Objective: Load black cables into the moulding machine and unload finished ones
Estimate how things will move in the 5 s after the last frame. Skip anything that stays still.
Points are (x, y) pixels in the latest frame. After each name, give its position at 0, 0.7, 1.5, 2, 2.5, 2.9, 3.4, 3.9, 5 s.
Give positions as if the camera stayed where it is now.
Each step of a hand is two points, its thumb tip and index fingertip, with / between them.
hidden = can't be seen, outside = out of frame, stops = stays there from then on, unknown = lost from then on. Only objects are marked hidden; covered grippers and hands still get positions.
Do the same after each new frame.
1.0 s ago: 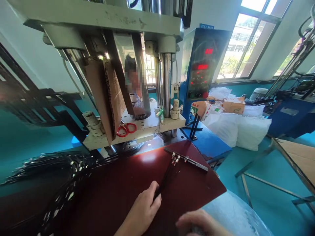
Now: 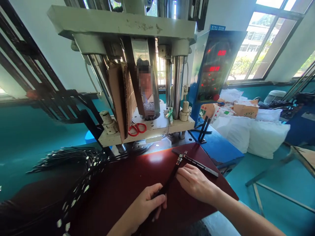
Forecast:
bunch of black cables with metal plugs: (168, 182) (165, 181) (167, 185) (170, 196) (171, 192) (175, 186) (174, 182) (170, 175) (173, 188)
metal cable jig bar: (196, 163) (196, 163) (196, 163) (196, 163) (196, 163) (196, 163) (196, 163) (196, 163) (176, 173)
left hand: (168, 196)/(167, 202) (160, 185)/(160, 196) (164, 196)/(164, 199) (172, 198)/(173, 206) (176, 176)/(178, 185) (180, 167)/(185, 176) (183, 172)/(183, 172) (178, 173)/(176, 180) (181, 191)/(182, 195)
right hand: (179, 178)/(180, 183) (165, 190)/(163, 177) (173, 176)/(171, 174) (168, 184)/(159, 185) (175, 163)/(166, 159) (177, 164)/(170, 158) (177, 166)/(169, 158) (185, 169)/(179, 157) (182, 176)/(176, 173)

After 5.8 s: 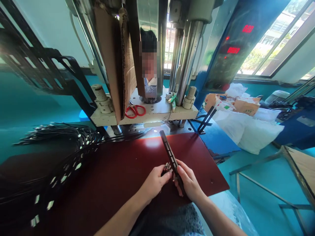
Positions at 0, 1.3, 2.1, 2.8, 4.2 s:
bunch of black cables with metal plugs: (166, 170) (164, 168) (162, 166) (160, 167) (159, 175)
metal cable jig bar: (172, 161) (170, 162) (169, 162) (166, 164) (167, 166)
left hand: (172, 170)/(171, 175) (171, 167)/(171, 170) (165, 163)/(165, 168) (162, 163)/(162, 169) (157, 161)/(155, 167)
right hand: (178, 165)/(172, 159) (175, 168)/(170, 159) (175, 167)/(170, 160) (172, 171)/(167, 162) (173, 171)/(167, 164)

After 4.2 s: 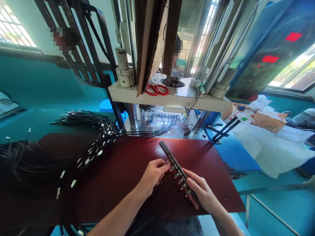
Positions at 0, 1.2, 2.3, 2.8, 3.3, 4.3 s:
bunch of black cables with metal plugs: (170, 178) (166, 181) (165, 167) stops
metal cable jig bar: (179, 170) (178, 172) (169, 167) stops
bunch of black cables with moulded plugs: (125, 134) (125, 134) (153, 136) (154, 136) (155, 139) (178, 182)
metal cable jig bar: hidden hidden hidden hidden (171, 118) (188, 132)
left hand: (171, 164)/(167, 170) (164, 162)/(160, 166) (157, 139)/(155, 132) (157, 139)/(156, 132) (158, 141)/(158, 138) (192, 191)/(187, 201)

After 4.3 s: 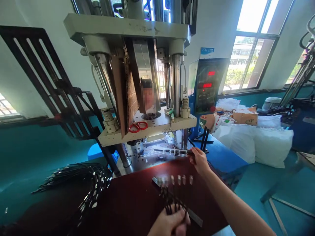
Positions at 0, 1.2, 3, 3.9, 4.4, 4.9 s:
bunch of black cables with metal plugs: (162, 195) (162, 195) (160, 174) (158, 168) stops
metal cable jig bar: (178, 203) (178, 203) (160, 144) hidden hidden hidden
metal cable jig bar: (175, 151) (186, 173) stops

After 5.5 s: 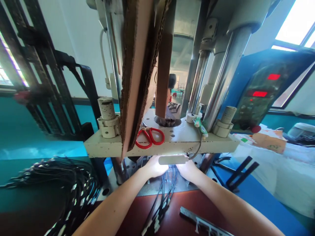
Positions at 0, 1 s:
left hand: (167, 163)/(170, 165) (161, 160)/(162, 153)

